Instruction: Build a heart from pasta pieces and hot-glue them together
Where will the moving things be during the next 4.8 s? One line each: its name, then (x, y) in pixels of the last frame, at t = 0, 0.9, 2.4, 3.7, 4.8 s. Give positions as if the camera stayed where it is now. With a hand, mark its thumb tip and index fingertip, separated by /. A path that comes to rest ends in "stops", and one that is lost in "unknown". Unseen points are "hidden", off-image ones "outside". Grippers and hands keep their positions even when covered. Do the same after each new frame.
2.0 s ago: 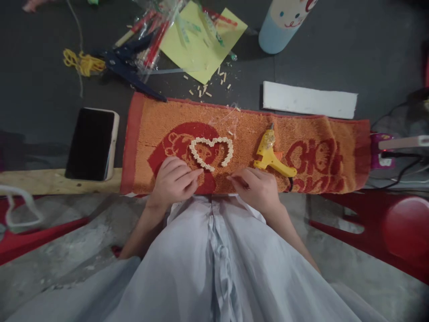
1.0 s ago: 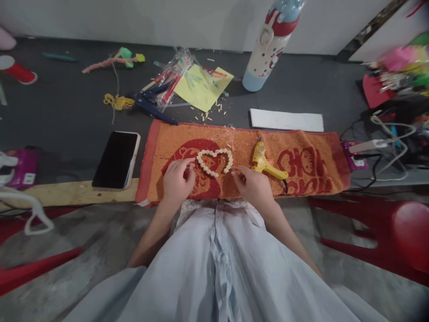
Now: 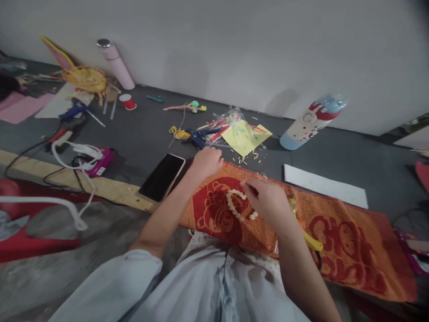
red and clear chopstick wrapper: hidden (228, 142) (204, 113) (215, 182) (220, 186)
wooden chopstick: hidden hidden (207, 109) (218, 178) (261, 165)
wooden chopstick: hidden hidden (207, 110) (219, 179) (263, 167)
left hand: (220, 158)/(218, 160) (230, 140)/(228, 141) (193, 120)/(195, 122) (208, 198)/(207, 201) (211, 196)/(207, 199)
right hand: (244, 185)/(247, 196) (251, 179)/(252, 189) (243, 168)/(244, 176) (222, 163)/(223, 171) (295, 137)/(282, 148)

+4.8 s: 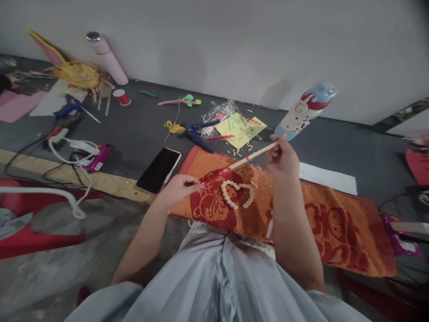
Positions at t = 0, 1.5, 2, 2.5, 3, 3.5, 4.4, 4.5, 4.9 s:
red and clear chopstick wrapper: (213, 176) (214, 140) (212, 136) stops
wooden chopstick: (253, 156) (227, 154) (256, 166) (223, 163) (217, 159) (219, 159) (217, 163) stops
wooden chopstick: (254, 157) (208, 157) (205, 142) (207, 151) stops
left hand: (205, 186)/(201, 190) (203, 146)/(208, 155) (213, 152)/(209, 156) (220, 146)/(224, 151) (228, 157)/(225, 161) (230, 160)/(229, 161) (225, 163)/(226, 165) stops
right hand: (284, 127)/(273, 139) (253, 160)/(245, 158) (262, 175)/(257, 167) (234, 198)/(227, 188) (273, 179)/(269, 180) (260, 165)/(260, 166) (255, 156)/(253, 158) (255, 153)/(254, 155) (267, 149)/(264, 150)

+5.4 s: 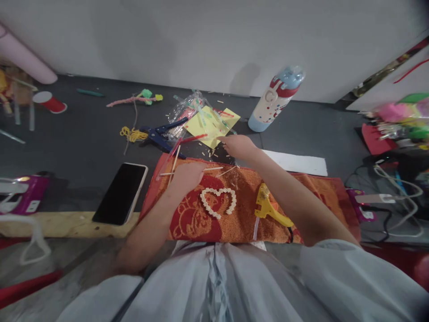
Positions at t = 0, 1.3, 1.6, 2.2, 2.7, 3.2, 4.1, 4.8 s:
yellow hot glue gun: (266, 206) (266, 206) (266, 206) (266, 206) (266, 206) (266, 206) (308, 168) (292, 161)
green and clear plastic wrapper: (214, 118) (213, 114) (218, 114) (220, 115) (230, 118) stops
right hand: (225, 146)/(219, 140) (218, 125)/(219, 126) (225, 123)/(226, 127) (230, 126)/(228, 126) (266, 153)/(263, 157) (272, 217)/(271, 201) (302, 175)/(305, 176) (294, 170)/(301, 162)

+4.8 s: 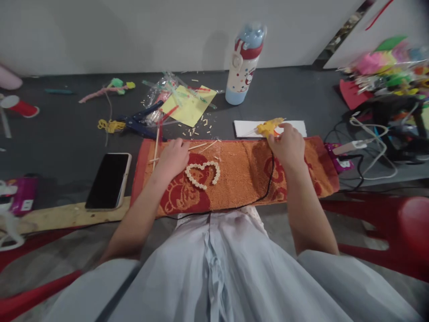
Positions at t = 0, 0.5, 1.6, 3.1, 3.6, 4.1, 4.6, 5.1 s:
left hand: (187, 151)/(188, 145) (172, 165)/(175, 163) (62, 146)/(68, 139) unknown
right hand: (271, 135)/(277, 127) (214, 148)/(215, 154) (151, 184)/(162, 190) (161, 187)/(173, 193) (159, 189)/(174, 194) (162, 183)/(176, 191) (181, 175)/(194, 184) (191, 170)/(202, 178)

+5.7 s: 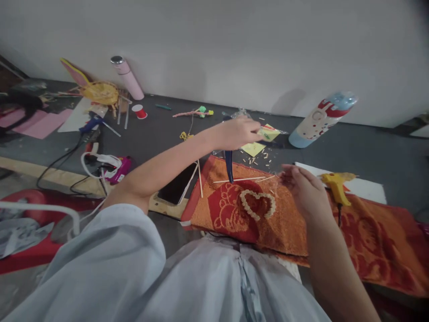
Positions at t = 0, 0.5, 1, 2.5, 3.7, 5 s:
dark blue cutting pliers: (231, 143) (259, 186) (261, 197) (286, 178) (307, 189) (270, 169)
wooden chopstick: (241, 180) (241, 180) (241, 180) (241, 180) (241, 180) (242, 157)
left hand: (251, 136)/(258, 141) (286, 205)/(290, 212) (286, 210)/(286, 212) (269, 214)/(259, 201) (305, 226)/(290, 205) (256, 154)/(260, 154)
right hand: (287, 168)/(279, 170) (301, 197)/(255, 199) unknown

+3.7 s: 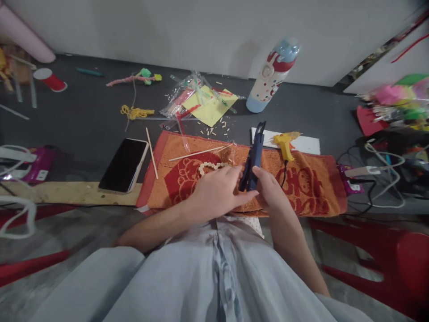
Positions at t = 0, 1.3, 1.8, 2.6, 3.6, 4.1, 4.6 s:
dark blue cutting pliers: (255, 154) (223, 133) (222, 134) (224, 121) (212, 116) (219, 120) (220, 130)
wooden chopstick: (196, 154) (191, 128) (189, 129) (191, 113) (178, 120) (189, 122) (190, 141)
left hand: (249, 188)/(238, 172) (204, 125)/(210, 124) (202, 126)/(211, 126) (232, 138)/(224, 137) (231, 130)/(225, 133) (222, 129)/(218, 140) (207, 129)/(208, 131)
right hand: (250, 165)/(244, 170) (228, 160)/(227, 144) (228, 163)/(226, 149) (225, 148)/(222, 139) (220, 146)/(218, 139) (227, 143)/(226, 145) (230, 151)/(229, 155)

